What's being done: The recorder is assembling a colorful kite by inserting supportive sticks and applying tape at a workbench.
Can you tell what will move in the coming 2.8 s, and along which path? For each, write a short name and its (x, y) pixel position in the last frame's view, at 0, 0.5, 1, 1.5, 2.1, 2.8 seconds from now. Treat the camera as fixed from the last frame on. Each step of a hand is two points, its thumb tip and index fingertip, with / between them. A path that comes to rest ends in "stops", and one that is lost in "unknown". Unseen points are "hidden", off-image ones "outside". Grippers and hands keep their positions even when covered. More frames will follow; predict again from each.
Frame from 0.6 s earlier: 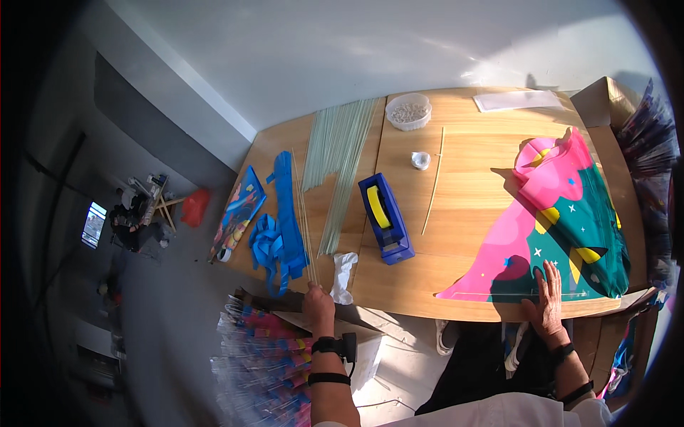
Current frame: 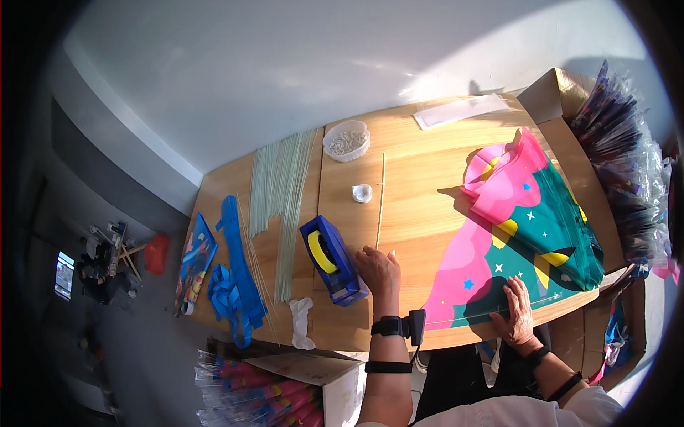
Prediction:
thin wooden stick: (383, 201) (394, 229) (418, 278) (406, 318) (303, 260) (253, 228)
left hand: (387, 253)/(371, 249) (393, 275)/(389, 277) (404, 349)/(400, 349) (388, 396)/(389, 394) (320, 354)/(321, 356) (261, 257)/(261, 256)
right hand: (495, 317)/(507, 287) (483, 293)/(487, 279) (420, 224)/(421, 227) (376, 133)/(376, 137) (378, 127)/(379, 137) (463, 304)/(461, 284)

